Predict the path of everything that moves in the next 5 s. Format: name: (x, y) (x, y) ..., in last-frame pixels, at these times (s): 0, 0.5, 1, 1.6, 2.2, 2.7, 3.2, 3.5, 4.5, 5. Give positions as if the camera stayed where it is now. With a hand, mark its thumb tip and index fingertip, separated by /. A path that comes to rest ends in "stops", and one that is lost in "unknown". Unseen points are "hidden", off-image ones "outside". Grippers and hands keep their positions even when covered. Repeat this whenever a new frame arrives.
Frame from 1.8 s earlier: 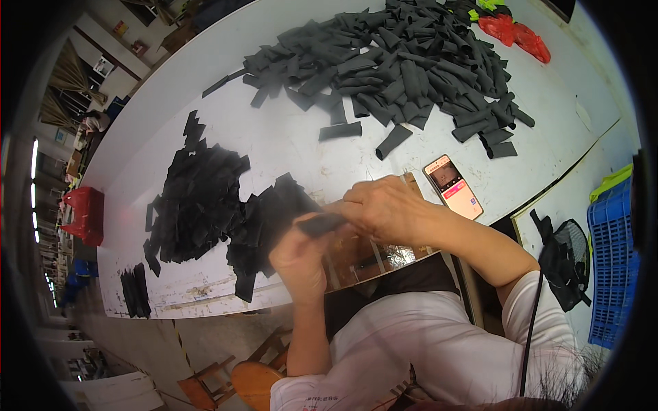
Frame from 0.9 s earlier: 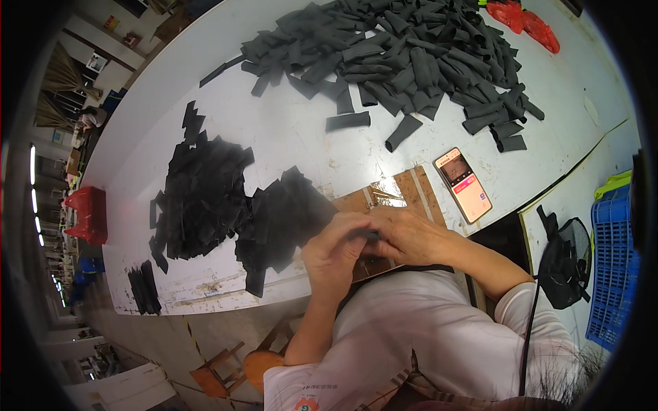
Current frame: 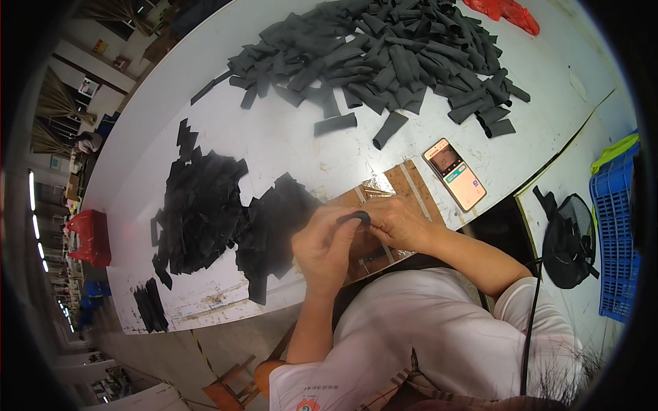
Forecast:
black fabric sleeve: (356, 218) (334, 227) (334, 225) (336, 214) (352, 211) (353, 215) (346, 217) (351, 218) hidden hidden
black fabric sleeve: hidden hidden hidden hidden hidden hidden hidden hidden (307, 222) (374, 278)
left hand: (355, 223)/(356, 213) (302, 238)/(305, 227) (317, 231)/(317, 222) (317, 218)/(307, 203) (350, 216)/(347, 203) (351, 217)/(357, 208) (347, 226)/(349, 214) (349, 229)/(348, 222) (279, 239)/(279, 236) (335, 279)/(336, 260)
right hand: (369, 227)/(359, 224) (367, 229)/(359, 219) (366, 233)/(365, 221) (379, 223)/(373, 211) (373, 239)/(377, 222) (359, 218)/(351, 201) (357, 215)/(352, 208) (358, 221)/(354, 214) (363, 265)/(365, 253) (378, 269)/(378, 262)

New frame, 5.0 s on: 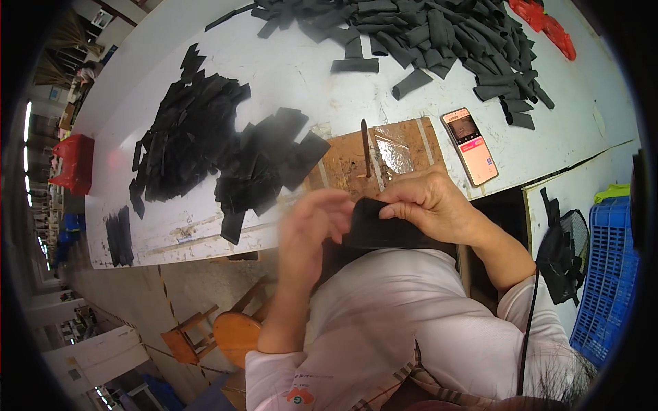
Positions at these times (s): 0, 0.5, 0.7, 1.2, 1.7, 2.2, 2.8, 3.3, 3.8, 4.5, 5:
black fabric sleeve: (376, 225) (365, 192) (374, 198) (372, 206) (385, 232) (367, 226) (372, 183) (354, 147) (356, 153) (345, 145) (371, 147)
left hand: (332, 215)/(336, 193) (357, 215)/(355, 210) (369, 208)/(367, 203) (369, 210)/(363, 192) (372, 237)/(369, 203) (345, 236)/(351, 187) (353, 172)/(344, 162) (325, 143)/(336, 121) (344, 159)/(337, 133) (366, 149)/(361, 136) (362, 140)/(359, 122)
right hand: (384, 215)/(385, 207) (379, 205)/(379, 183) (379, 211)/(380, 197) (383, 205)/(382, 203) (388, 214)/(391, 222) (376, 207)/(379, 216) (388, 166)/(388, 174) (356, 134)/(366, 153) (361, 139)/(369, 153) (372, 165)/(373, 154) (375, 160)/(373, 155)

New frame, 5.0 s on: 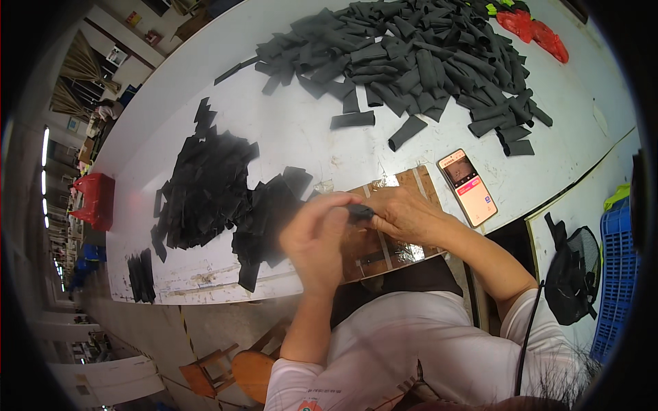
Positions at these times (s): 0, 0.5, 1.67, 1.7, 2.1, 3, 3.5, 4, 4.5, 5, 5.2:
black fabric sleeve: (359, 212) (343, 219) (374, 106) stops
black fabric sleeve: hidden hidden (352, 250) (351, 250) (352, 255) (353, 258) (352, 257) (343, 266) (326, 246) (341, 245) (347, 292)
left hand: (345, 211)/(343, 195) (301, 218)/(310, 211) (321, 269)/(323, 254) (324, 279)/(325, 263) (341, 284)/(341, 274) (340, 291)/(342, 278) (341, 290)/(341, 278) (337, 278)/(335, 274) (331, 280)/(321, 264) (338, 276)/(325, 259) (341, 311)/(339, 277)
right hand: (367, 219)/(366, 214) (360, 226)/(365, 219) (358, 250)/(347, 255) (359, 250)/(347, 256) (359, 254)/(350, 261) (359, 258)/(350, 266) (356, 260)/(349, 265) (358, 283)/(361, 268) (352, 265)/(350, 261) (349, 258)/(356, 266) (352, 287)/(349, 286)

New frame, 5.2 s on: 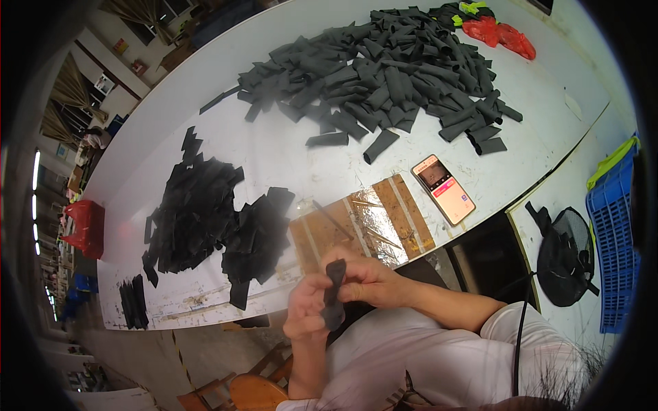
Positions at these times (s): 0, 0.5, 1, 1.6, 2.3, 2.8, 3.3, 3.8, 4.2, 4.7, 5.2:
black fabric sleeve: (333, 293) (326, 246) (323, 276) (334, 271) (302, 212) (318, 226) (300, 226) (333, 212) (316, 221) (328, 219) hidden
left hand: (328, 311)/(324, 278) (316, 271)/(311, 264) (319, 286)/(300, 255) (325, 276)/(314, 263) (287, 213)/(297, 184) (304, 232)/(316, 209) (299, 227)/(299, 225) (347, 216)/(341, 211) (284, 224)/(286, 214) (302, 223)/(306, 216) (267, 227)/(262, 232)
right hand: (337, 288)/(334, 288) (331, 270)/(340, 275) (336, 274)/(335, 269) (346, 262)/(350, 265) (320, 205)/(332, 216) (326, 215)/(338, 228) (329, 223)/(336, 211) (344, 230)/(342, 224) (339, 226)/(343, 220) (338, 230)/(349, 226) (359, 226)/(362, 237)

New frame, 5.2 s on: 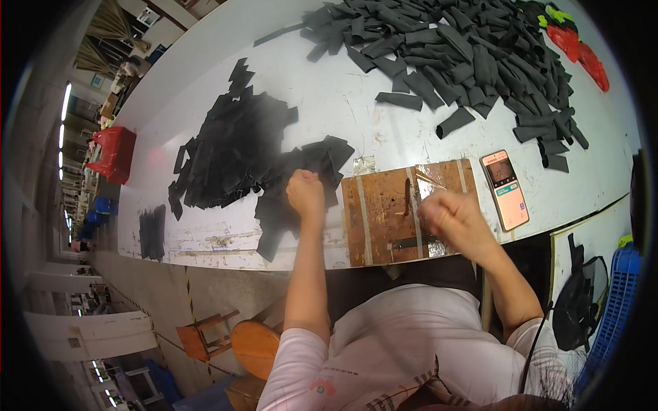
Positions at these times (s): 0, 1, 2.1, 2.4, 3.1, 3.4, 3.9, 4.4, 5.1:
black fabric sleeve: hidden (376, 235) (367, 235) (378, 246) (404, 234) (392, 174) (393, 182) stops
left hand: (315, 174)/(309, 179) (360, 266)/(359, 257) (366, 250)/(359, 236) (370, 260)/(367, 240) (391, 220)/(388, 207) (371, 168)/(385, 148) (370, 177)/(378, 154) (380, 184)/(375, 164) (408, 185)/(406, 170)
right hand: (427, 204)/(424, 215) (376, 232)/(368, 240) (380, 251)/(381, 253) (384, 238)/(388, 244) (418, 213)/(418, 218) (409, 157)/(410, 178) (395, 172)/(404, 188) (402, 180)/(411, 193) (406, 202)/(412, 192)

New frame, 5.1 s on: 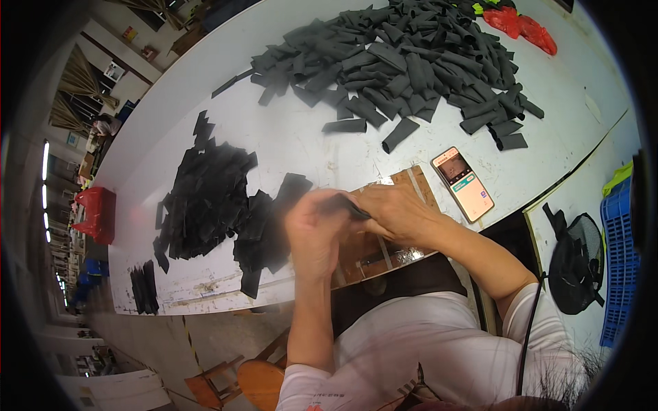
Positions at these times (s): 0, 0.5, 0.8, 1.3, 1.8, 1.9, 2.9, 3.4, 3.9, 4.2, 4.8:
left hand: (349, 208)/(345, 194) (335, 208)/(333, 192) (301, 217)/(310, 208) (282, 213)/(269, 205) (258, 221)/(252, 222) (258, 223)/(254, 224) (301, 251)/(301, 247) (301, 262)/(309, 262) (313, 267)/(316, 268) (314, 264)/(317, 265) (331, 264)/(329, 262)
right hand: (359, 223)/(364, 212) (359, 219)/(354, 208) (359, 225)/(357, 215) (387, 141)/(382, 151) (367, 259)/(373, 260) (364, 263)/(370, 263) (333, 241)/(334, 238) (338, 253)/(329, 246) (335, 258)/(327, 250) (336, 261)/(330, 254) (335, 272)/(334, 255)

